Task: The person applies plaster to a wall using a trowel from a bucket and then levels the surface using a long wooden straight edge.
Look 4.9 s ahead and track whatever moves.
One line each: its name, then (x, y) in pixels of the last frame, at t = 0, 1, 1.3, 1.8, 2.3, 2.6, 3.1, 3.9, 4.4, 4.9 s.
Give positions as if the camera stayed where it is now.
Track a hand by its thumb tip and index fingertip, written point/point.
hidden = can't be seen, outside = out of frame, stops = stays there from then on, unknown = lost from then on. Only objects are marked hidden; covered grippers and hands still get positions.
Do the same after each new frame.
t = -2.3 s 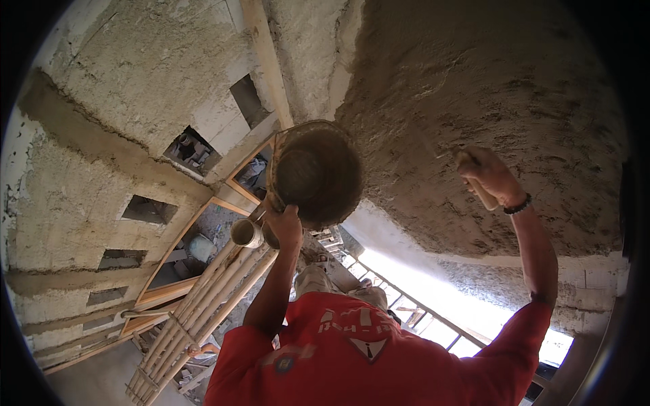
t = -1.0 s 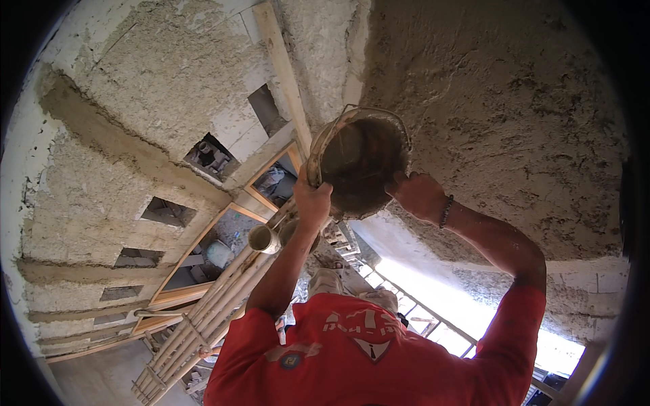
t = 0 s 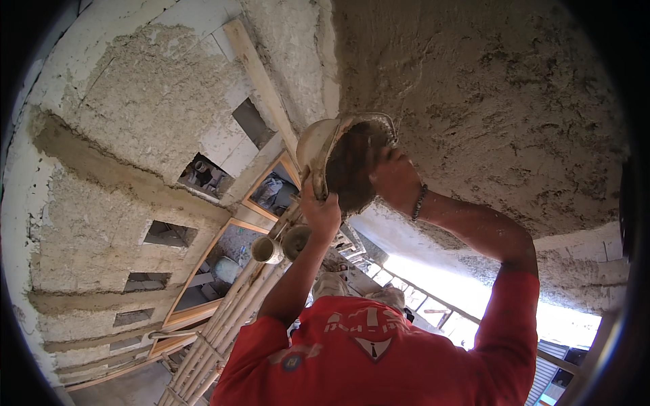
mortar-stained plaster bucket: (345, 162) (331, 157) (312, 158) (268, 221) (283, 228) (299, 211) (328, 174) (347, 161) (345, 152) (352, 149)
wooden-handled trowel: (370, 162) (356, 171) (328, 185) (321, 183) (403, 90) (379, 207) (339, 182) (378, 143) (361, 170) (385, 160)
left hand: (331, 192)/(317, 172) (312, 193)/(298, 167) (294, 191)/(283, 176) (257, 251)/(246, 242) (272, 255)/(261, 246) (287, 240)/(274, 229) (300, 204)/(291, 187) (321, 192)/(306, 166) (311, 186)/(301, 159) (321, 183)/(306, 156)
right hand: (380, 175)/(380, 157) (369, 183)/(362, 168) (350, 196)/(344, 176) (361, 173)/(355, 156) (417, 106)/(415, 90) (400, 212)/(394, 199) (369, 197)/(350, 186) (392, 162)/(387, 149) (390, 183)/(379, 170) (408, 175)/(401, 157)

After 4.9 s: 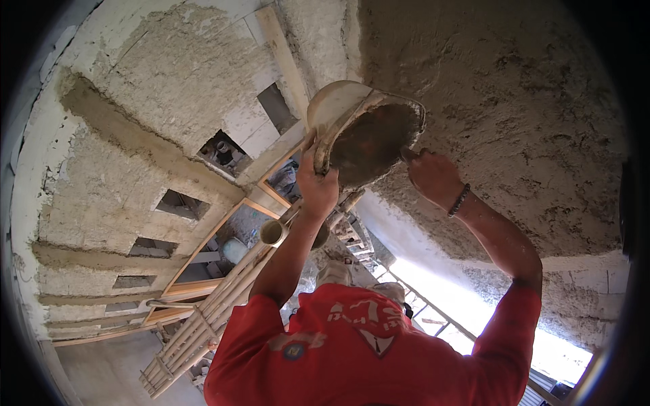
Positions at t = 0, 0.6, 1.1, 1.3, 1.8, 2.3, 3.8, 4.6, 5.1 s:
mortar-stained plaster bucket: (364, 135) (339, 135) (322, 158) (321, 170) (324, 179) (284, 230) (270, 284) (284, 301) (275, 278)
wooden-handled trowel: (396, 151) (373, 168) (401, 176) (388, 192) (385, 204) (360, 209) (341, 228) (319, 240) (319, 240)
left hand: (330, 163)/(318, 136) (313, 154)/(300, 139) (306, 171)/(294, 166) (314, 177)/(298, 177) (309, 188)/(294, 185) (275, 241)/(262, 241) (275, 302)/(266, 310) (292, 312)/(293, 315) (288, 290)/(286, 294)
right hand: (417, 168)/(412, 149) (402, 192)/(397, 170) (415, 204)/(416, 184) (396, 218)/(397, 199) (394, 226)/(396, 207) (397, 197)/(386, 177) (330, 223)/(330, 229) (437, 263)/(439, 263) (424, 266)/(426, 266)

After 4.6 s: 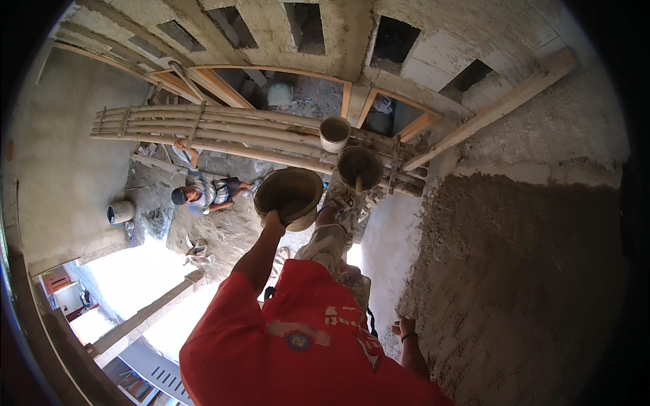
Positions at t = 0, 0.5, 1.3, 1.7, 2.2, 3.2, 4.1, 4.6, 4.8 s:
mortar-stained plaster bucket: (288, 198) (297, 160) (308, 145) stops
long wooden straight edge: (493, 112) (493, 112) (493, 112) (482, 130) (515, 216) (414, 367) (389, 313) (374, 319) (373, 315)
left hand: (280, 210)/(276, 211) (292, 179)/(286, 180) (282, 194)/(270, 197) (248, 229)/(236, 228) (261, 214)/(251, 209) (416, 248)/(418, 259) (411, 226)/(407, 232) (392, 272)/(386, 275) (391, 276)/(386, 280)
right hand: (398, 316)/(398, 317) (389, 304)/(389, 304) (495, 121)/(521, 132) (510, 104)/(527, 117) (482, 199)/(491, 200) outside (374, 376)/(376, 373) (354, 374)/(357, 377) (353, 360)/(358, 365)

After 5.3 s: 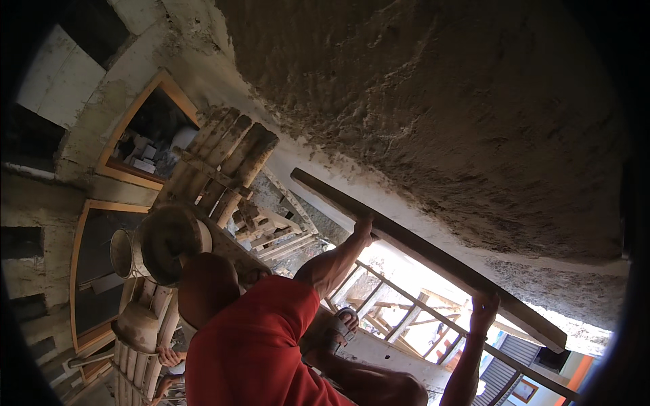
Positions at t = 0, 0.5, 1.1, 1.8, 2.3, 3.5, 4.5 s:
long wooden straight edge: (427, 254) (417, 223) (414, 215) (417, 213) (419, 205) (414, 171) (438, 178)
left hand: (373, 211)/(375, 214) (370, 189)/(369, 191) (370, 185)/(374, 187) (381, 186)/(384, 186) (387, 178)/(384, 177) (376, 129)/(378, 126) (474, 196)/(453, 173)
right hand: (478, 296)/(488, 291) (468, 266)/(483, 259) (470, 263)/(485, 259) (483, 267)/(498, 265) (481, 267)/(497, 262) (495, 253)/(499, 245) (529, 293)/(544, 288)

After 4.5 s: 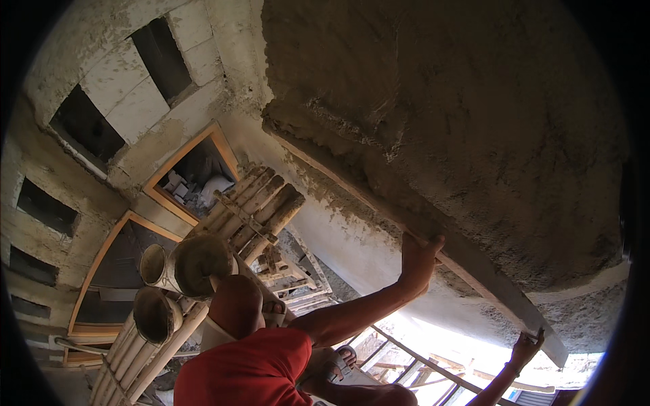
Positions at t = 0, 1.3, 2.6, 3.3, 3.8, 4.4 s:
long wooden straight edge: (432, 235) (61, 259) (184, 167) hidden hidden (409, 236)
left hand: (442, 239)/(428, 224) (108, 280)/(127, 265) (113, 251)/(141, 248) (340, 165)/(380, 167) (193, 295)/(203, 304) (167, 341)/(181, 352)

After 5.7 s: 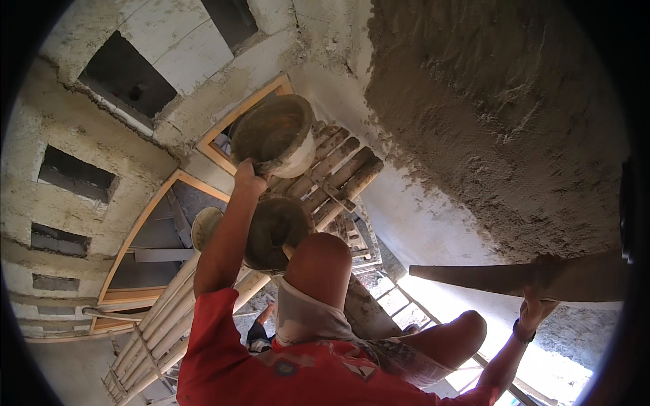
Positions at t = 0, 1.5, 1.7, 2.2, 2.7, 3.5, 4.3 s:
mortar-stained plaster bucket: (274, 137) (319, 140) stops
long wooden straight edge: (518, 280) (510, 302) (511, 292) (493, 274) (489, 261) (480, 251) (468, 216)
left hand: (246, 161)/(254, 159) (444, 246)/(450, 251) (454, 241)/(455, 244) (446, 229)/(446, 229) (455, 223)/(454, 223) (450, 212)/(448, 211) (431, 168)/(427, 163)
right hand: (528, 291)/(552, 264) (563, 343)/(569, 339) (552, 337)/(561, 332) (532, 315)/(540, 312) (534, 317)/(542, 313) (523, 312)/(532, 307) (510, 285)/(520, 282)

